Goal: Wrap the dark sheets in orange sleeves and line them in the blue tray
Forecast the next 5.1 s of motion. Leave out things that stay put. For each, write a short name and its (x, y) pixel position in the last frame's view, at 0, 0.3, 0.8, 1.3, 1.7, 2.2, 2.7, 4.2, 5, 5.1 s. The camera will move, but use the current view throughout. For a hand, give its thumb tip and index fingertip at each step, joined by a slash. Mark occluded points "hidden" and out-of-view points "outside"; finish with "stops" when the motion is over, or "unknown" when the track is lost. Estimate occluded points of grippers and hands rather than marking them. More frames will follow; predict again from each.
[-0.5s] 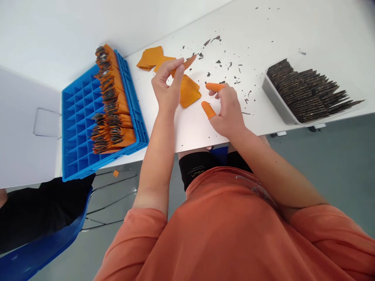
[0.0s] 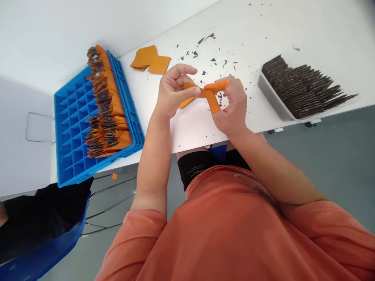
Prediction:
orange foil-lined sleeve: (198, 93) (214, 85) (199, 86) (197, 85) (194, 84) (195, 85) (195, 84) (198, 88) (206, 95) (208, 96)
dark pressed sheet: hidden hidden hidden hidden hidden hidden hidden outside (216, 83) (219, 78)
left hand: (197, 89)/(194, 71) (221, 110)/(219, 74) (221, 101)/(210, 82) (215, 93)/(206, 77) (210, 91)/(205, 77) (210, 97)/(207, 79) (209, 93)/(204, 80) (216, 95)/(210, 83) (223, 112)/(220, 97) (222, 114)/(221, 99)
right hand: (207, 93)/(206, 90) (201, 91)/(216, 99) (201, 93)/(204, 99) outside/(367, 1) (284, 59)/(292, 69) (302, 44)/(294, 65) (308, 64)/(317, 71) outside (229, 67)/(218, 67) (224, 72)/(217, 61)

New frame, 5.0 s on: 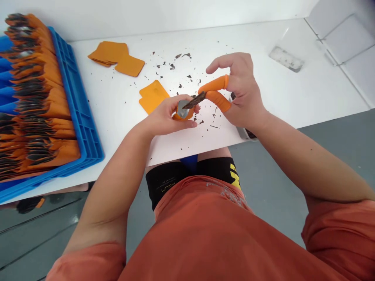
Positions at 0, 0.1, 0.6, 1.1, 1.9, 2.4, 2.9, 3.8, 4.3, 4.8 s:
orange foil-lined sleeve: (184, 111) (185, 112) (184, 114) (185, 116) (185, 115) (186, 117) (183, 113) (68, 116) outside outside
dark pressed sheet: (194, 101) (197, 97) (188, 112) (187, 114) (186, 114) (188, 116) (188, 111) hidden hidden hidden
right hand: (205, 90)/(196, 88) (202, 93)/(195, 82) (200, 112)/(196, 109) (201, 119)/(189, 117) (201, 126)/(189, 117) (193, 126)/(194, 108) (199, 119)/(199, 116) (190, 132)/(203, 103) (188, 132)/(196, 105) (188, 131)/(196, 105)

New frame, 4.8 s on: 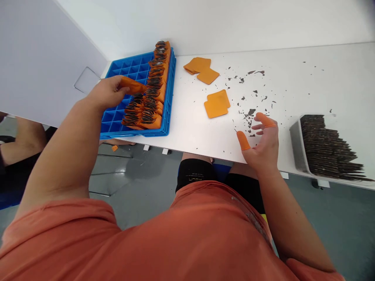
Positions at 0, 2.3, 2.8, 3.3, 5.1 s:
orange foil-lined sleeve: (132, 86) (137, 97) (138, 102) (138, 97) hidden
left hand: (139, 90)/(134, 86) (136, 77)/(142, 93) (154, 96)/(151, 96) (135, 76)/(150, 95) (138, 114)/(144, 104)

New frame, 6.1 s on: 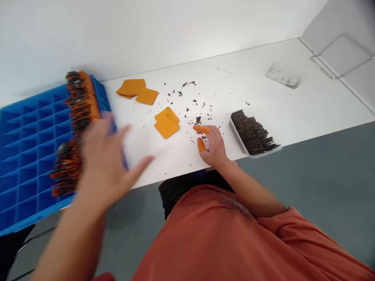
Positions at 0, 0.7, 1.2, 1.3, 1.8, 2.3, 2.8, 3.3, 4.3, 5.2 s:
orange foil-lined sleeve: (167, 127) (162, 119) (163, 117) (172, 119) (190, 128) (201, 133) (196, 138) (193, 132) (197, 138) (198, 142)
orange foil-lined sleeve: (168, 118) (164, 116) (181, 121) stops
left hand: (122, 163)/(99, 122) (168, 120)/(165, 119) (162, 118)/(166, 111) (166, 116)/(170, 114) (198, 139)/(195, 122) (203, 147)/(199, 127) (207, 146)/(199, 135) (196, 141)/(196, 123) (199, 153)/(195, 120) (198, 134)/(187, 140)
right hand: (202, 139)/(193, 129) (198, 138)/(194, 129) (198, 136)/(196, 129) (197, 136)/(196, 126) (199, 133)/(200, 131) (200, 135)/(206, 138) (198, 142)/(204, 143) (204, 135)/(198, 134) (198, 145)/(196, 136) (197, 147)/(201, 148)

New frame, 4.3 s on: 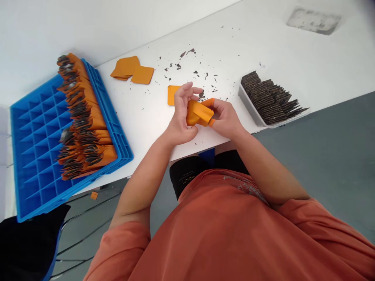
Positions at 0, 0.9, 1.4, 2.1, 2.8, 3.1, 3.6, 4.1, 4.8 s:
orange foil-lined sleeve: (199, 114) (201, 118) (200, 116) (204, 118) (208, 120) (209, 120) (206, 120) (204, 120) (207, 119)
left hand: (202, 128)/(193, 87) (199, 104)/(188, 117) (193, 99)/(186, 112) (198, 106)/(187, 118) (203, 114)/(186, 124) (205, 117)/(187, 124) (202, 111)/(187, 123) (200, 110)/(188, 121) (212, 140)/(213, 105)
right hand: (200, 121)/(197, 112) (200, 123)/(205, 125) (197, 125)/(206, 122) (201, 122)/(213, 124) (201, 116)/(218, 122) (204, 117)/(218, 120) (205, 119)/(216, 122) (198, 118)/(213, 123) (204, 120)/(212, 120)

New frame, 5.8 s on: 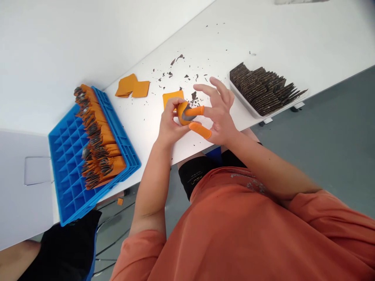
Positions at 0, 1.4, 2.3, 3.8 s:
dark pressed sheet: hidden hidden (263, 68) (278, 71)
left hand: (201, 129)/(185, 103) (200, 122)/(187, 109) (197, 122)/(185, 109) (196, 123)/(185, 109)
right hand: (184, 126)/(188, 115) (287, 47)/(264, 32) (255, 66)/(260, 73) (295, 65)/(288, 67)

